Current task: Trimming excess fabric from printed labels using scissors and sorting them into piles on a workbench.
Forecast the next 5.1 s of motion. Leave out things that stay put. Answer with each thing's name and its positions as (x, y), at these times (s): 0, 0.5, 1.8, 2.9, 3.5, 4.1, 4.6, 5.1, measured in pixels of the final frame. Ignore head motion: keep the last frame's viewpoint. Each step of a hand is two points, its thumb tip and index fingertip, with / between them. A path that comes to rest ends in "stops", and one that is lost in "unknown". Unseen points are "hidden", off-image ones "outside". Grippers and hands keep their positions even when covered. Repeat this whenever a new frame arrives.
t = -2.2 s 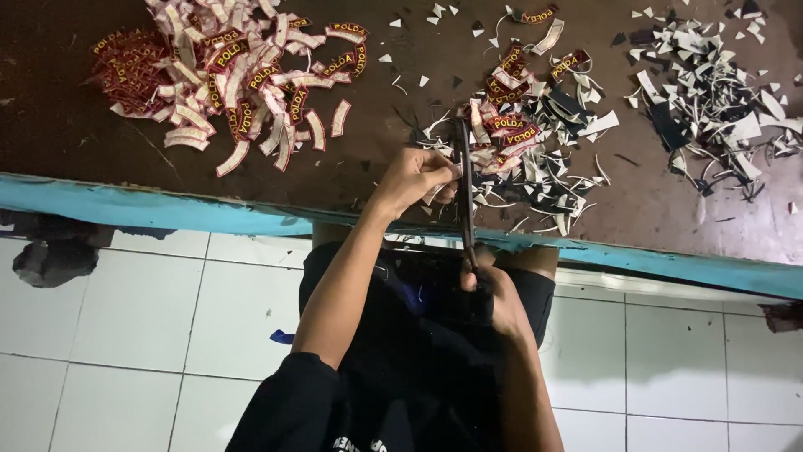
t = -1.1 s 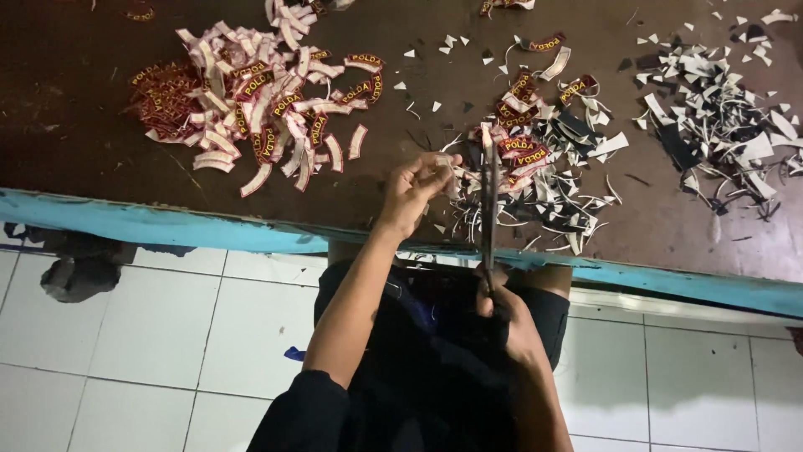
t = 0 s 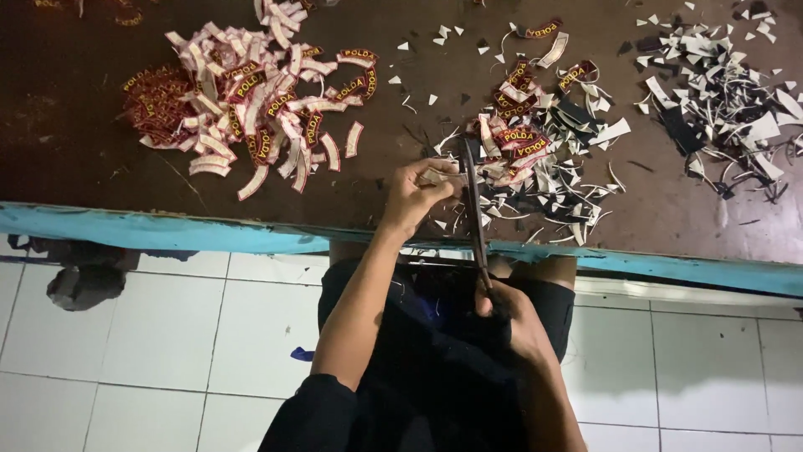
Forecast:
curved red POLDA label with pale back: (438, 177) (440, 181) (442, 180) (462, 174) stops
left hand: (457, 185)/(456, 168) (458, 192)/(459, 176) (457, 190)/(453, 169) (462, 181)/(447, 152) (461, 181)/(442, 155) (463, 178)/(439, 159) (458, 187)/(438, 163) (459, 191)/(445, 168)

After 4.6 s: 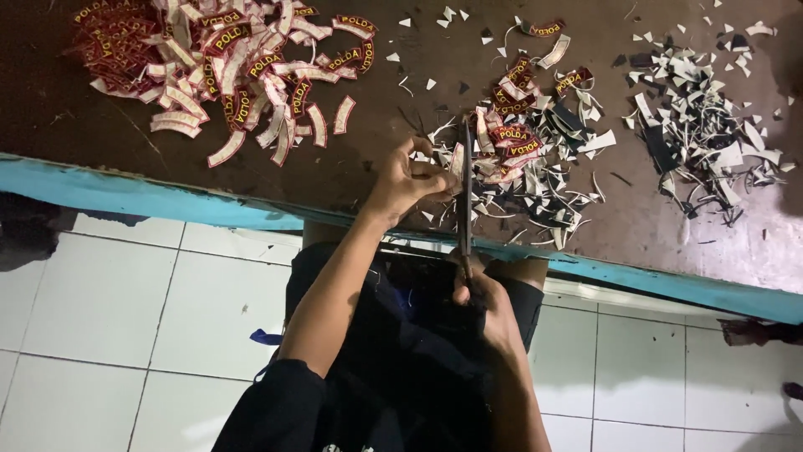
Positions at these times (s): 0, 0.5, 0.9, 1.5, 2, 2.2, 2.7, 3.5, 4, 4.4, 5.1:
large dark metal scissors: (465, 207) (464, 209) (466, 210) (467, 209) (467, 207) (467, 206) (466, 207) (468, 206) (467, 203) (466, 202) (493, 203)
curved red POLDA label with pale back: (457, 163) (456, 165) (455, 170) (457, 180) (458, 185) (457, 184) (458, 186) (460, 187) (461, 187) (461, 188) (451, 172)
left hand: (453, 179)/(434, 151) (453, 183)/(441, 157) (459, 185)/(452, 167) (457, 184)/(455, 182) (459, 183)/(455, 186) (459, 183)/(455, 185) (461, 185)/(459, 186) (463, 187)/(460, 189) (463, 187)/(462, 189) (465, 190)/(462, 192) (457, 179)/(454, 161)
right hand: (449, 287)/(456, 298) (444, 285)/(453, 296) (448, 285)/(458, 296) (452, 286)/(458, 295) (451, 284)/(459, 295) (451, 285)/(459, 296) (444, 282)/(455, 296) (451, 279)/(455, 290) (443, 278)/(451, 291) (438, 267)/(447, 286) (463, 267)/(465, 294)

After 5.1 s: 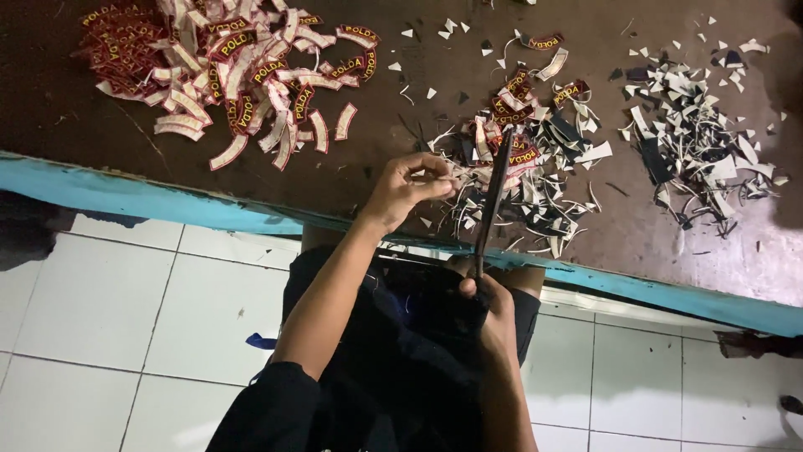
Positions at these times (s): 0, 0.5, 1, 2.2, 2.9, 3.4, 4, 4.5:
large dark metal scissors: (489, 211) (469, 219) (460, 218) stops
curved red POLDA label with pale back: (449, 180) (437, 152) (445, 155) stops
left hand: (455, 186)/(452, 169) (446, 173)/(432, 143) (450, 168)/(433, 147) (454, 167)/(415, 153) (450, 171)/(409, 155) stops
right hand: (459, 274)/(461, 300) (454, 295)/(456, 307) (447, 295)/(452, 309) (444, 286)/(449, 298) stops

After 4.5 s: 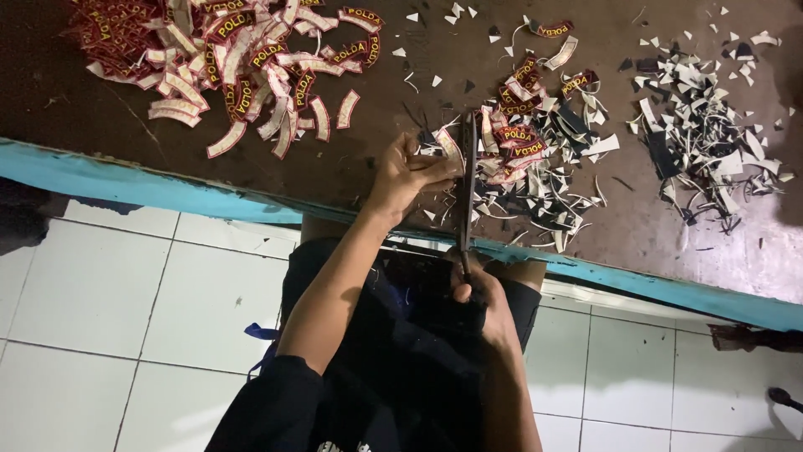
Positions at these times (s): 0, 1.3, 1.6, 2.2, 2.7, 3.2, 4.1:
left hand: (454, 163)/(416, 147) (454, 165)/(416, 148) (453, 164)/(415, 147) (457, 166)/(420, 146) (454, 168)/(421, 148) (456, 168)/(421, 150) (457, 169)/(452, 160)

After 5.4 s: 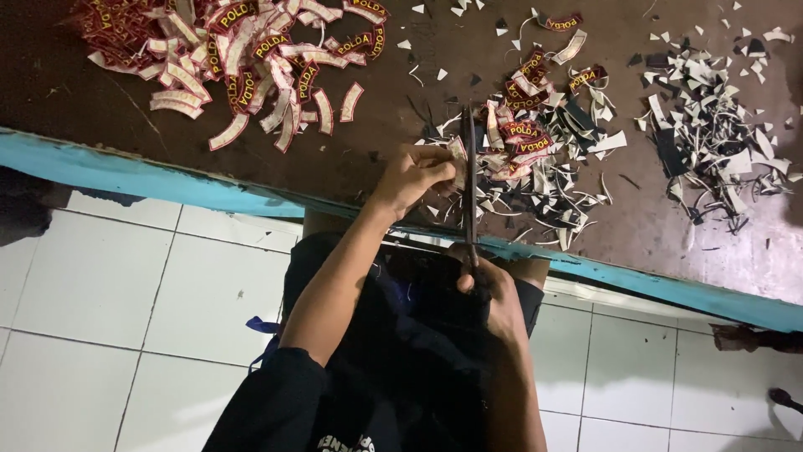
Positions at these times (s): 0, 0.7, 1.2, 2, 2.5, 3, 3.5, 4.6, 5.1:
curved red POLDA label with pale back: (458, 161) (456, 163) (458, 158) (448, 172) (453, 181) (453, 182) (455, 182) (448, 179) (448, 182)
left hand: (460, 167)/(460, 159) (458, 167)/(460, 166) (463, 163)/(459, 158) (459, 162)/(456, 169) (465, 176)/(458, 192) (465, 171)/(453, 193) (467, 168)/(458, 194) (468, 168)/(463, 184) (463, 173)/(456, 189)
right hand: (455, 274)/(465, 287) (456, 276)/(471, 291) (465, 283)/(465, 291) (470, 283)/(471, 290) (467, 286)/(467, 290) (463, 284)/(464, 288) (461, 281)/(462, 287) (464, 280)/(466, 288) (455, 283)/(462, 286)

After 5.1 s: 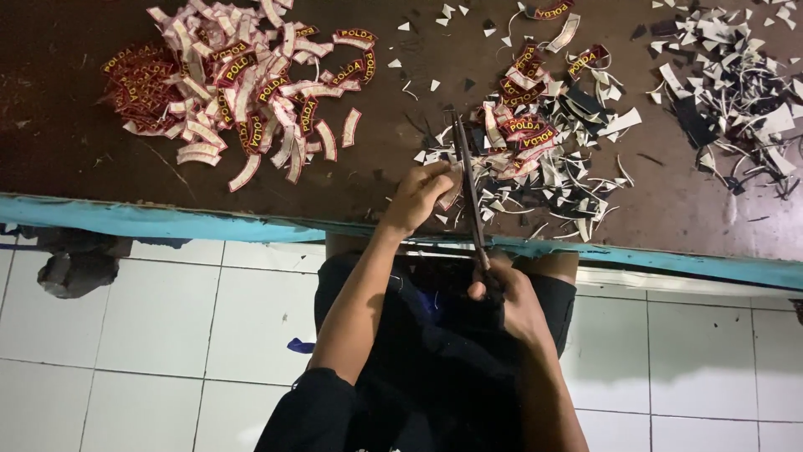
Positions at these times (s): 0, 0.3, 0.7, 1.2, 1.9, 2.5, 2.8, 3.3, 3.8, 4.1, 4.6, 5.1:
large dark metal scissors: (472, 205) (473, 205) (473, 203) (510, 206) (530, 208) (530, 213) (535, 210) (538, 221) (591, 255) (676, 227) (554, 314) (506, 361)
curved red POLDA label with pale back: (450, 188) (450, 187) (452, 186) (453, 178) (411, 162) (375, 149) stops
curved POLDA label with white fabric edge: (492, 124) (492, 124) (492, 124) (492, 124) (492, 124) (498, 94) (505, 98) (503, 169) (506, 259) (531, 308) (496, 302) (480, 328)
left hand: (460, 179)/(456, 196) (463, 179)/(458, 196) (465, 179)/(457, 197) (461, 176)/(460, 186) (434, 141)/(421, 112) (497, 96)/(490, 94) (502, 106)/(502, 100) (496, 182)/(506, 181) (506, 269)/(506, 252) (533, 308)/(537, 301) (489, 307)/(497, 299) (483, 333)/(490, 325)
right hand: (465, 288)/(476, 290) (464, 286)/(476, 287) (465, 285)/(479, 288) (480, 273)/(495, 292) (488, 282)/(494, 286) (493, 284)/(500, 283) (501, 282)/(503, 287) (494, 291)/(494, 293) (549, 364)/(522, 336) (529, 320)/(556, 309) outside/(533, 408) outside

